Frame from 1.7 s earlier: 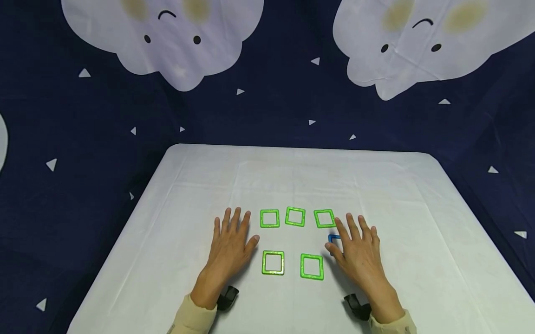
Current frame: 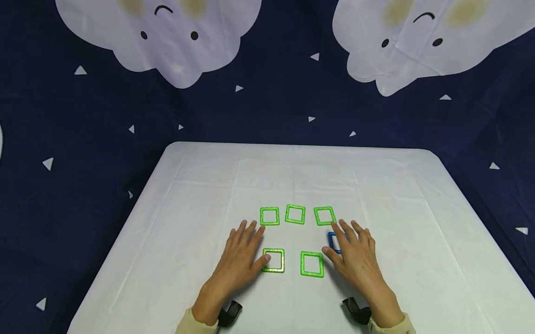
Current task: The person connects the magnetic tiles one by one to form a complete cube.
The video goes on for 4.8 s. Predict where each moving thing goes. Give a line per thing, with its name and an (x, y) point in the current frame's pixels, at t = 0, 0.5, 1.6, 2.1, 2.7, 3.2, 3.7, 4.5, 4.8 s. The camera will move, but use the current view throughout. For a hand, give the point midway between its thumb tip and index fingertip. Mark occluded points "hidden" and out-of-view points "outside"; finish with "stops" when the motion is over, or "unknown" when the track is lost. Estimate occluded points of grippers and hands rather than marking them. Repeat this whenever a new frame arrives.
left hand: (267, 243) (270, 246) (272, 258) stops
right hand: (329, 237) (326, 240) (322, 252) (321, 255) (321, 257) (321, 259) (320, 259) stops

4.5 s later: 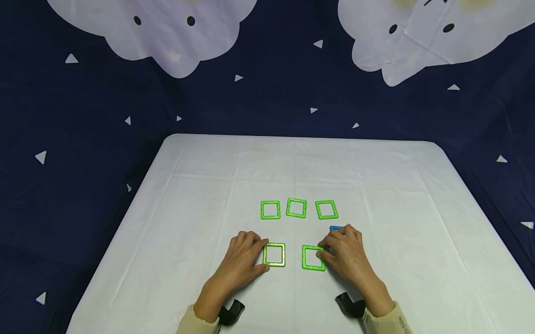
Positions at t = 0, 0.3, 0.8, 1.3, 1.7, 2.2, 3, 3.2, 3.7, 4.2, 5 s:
green square magnetic tile: (274, 254) (274, 254) (274, 254) (274, 254) (274, 255) (277, 254) (289, 256) (294, 258) (298, 260) stops
green square magnetic tile: (313, 258) (313, 258) (314, 258) (315, 256) (316, 257) (316, 257) (316, 248) (316, 244) (309, 238) (303, 238) (299, 242)
left hand: (269, 255) (268, 255) (268, 256) (268, 256) (269, 255) (271, 256) (284, 256) (289, 257) (293, 260) (292, 261) (289, 262)
right hand: (320, 251) (320, 251) (320, 249) (324, 249) (324, 251) (325, 254) (326, 247) (325, 244) (319, 239) (311, 238) (306, 242)

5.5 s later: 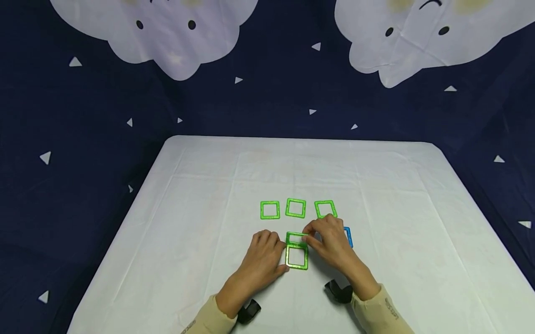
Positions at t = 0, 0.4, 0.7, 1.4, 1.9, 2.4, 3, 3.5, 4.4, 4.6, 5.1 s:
green square magnetic tile: (297, 257) (297, 250) (297, 245) (297, 242) (297, 243) (297, 243) (297, 243) (297, 243) stops
green square magnetic tile: (298, 238) (297, 233) (297, 228) (297, 227) (298, 226) (297, 227) (298, 227) (294, 226) (288, 228) stops
left hand: (287, 260) (286, 254) (286, 249) (285, 233) (288, 222) (293, 222) (295, 223) (292, 224) (288, 226) stops
right hand: (304, 239) (304, 232) (304, 227) (303, 225) (304, 225) (304, 226) (309, 225) (320, 220) (332, 206) stops

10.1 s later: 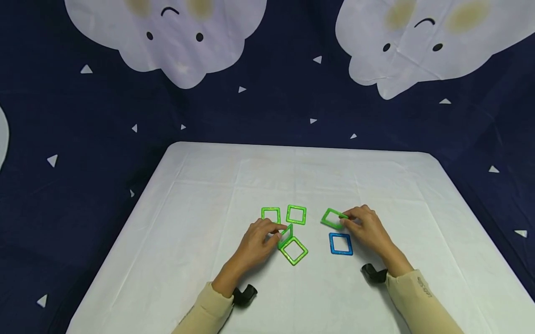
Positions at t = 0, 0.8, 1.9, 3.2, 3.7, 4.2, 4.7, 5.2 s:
green square magnetic tile: (334, 220) (322, 225) (309, 234) (304, 236) stops
left hand: (285, 233) (286, 233) (286, 233) (288, 234) (287, 233) (288, 231) (293, 229) (296, 228)
right hand: (342, 220) (329, 229) (316, 236) (307, 240) (308, 240) (310, 237) stops

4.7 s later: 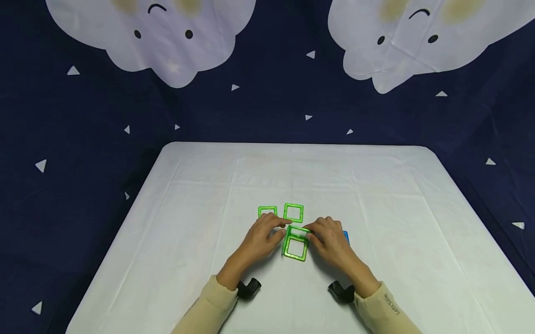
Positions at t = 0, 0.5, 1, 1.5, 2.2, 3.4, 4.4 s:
green square magnetic tile: (286, 240) (286, 240) (286, 241) (285, 243) (283, 247) (284, 255) (285, 255)
green square magnetic tile: (299, 233) (299, 232) (298, 232) (294, 232) (290, 232) (285, 237) (284, 237)
left hand: (289, 228) (292, 227) (291, 228) (288, 230) (284, 234) (283, 241) (282, 240)
right hand: (306, 233) (306, 233) (307, 230) (313, 215) (306, 204) (300, 209) (301, 209)

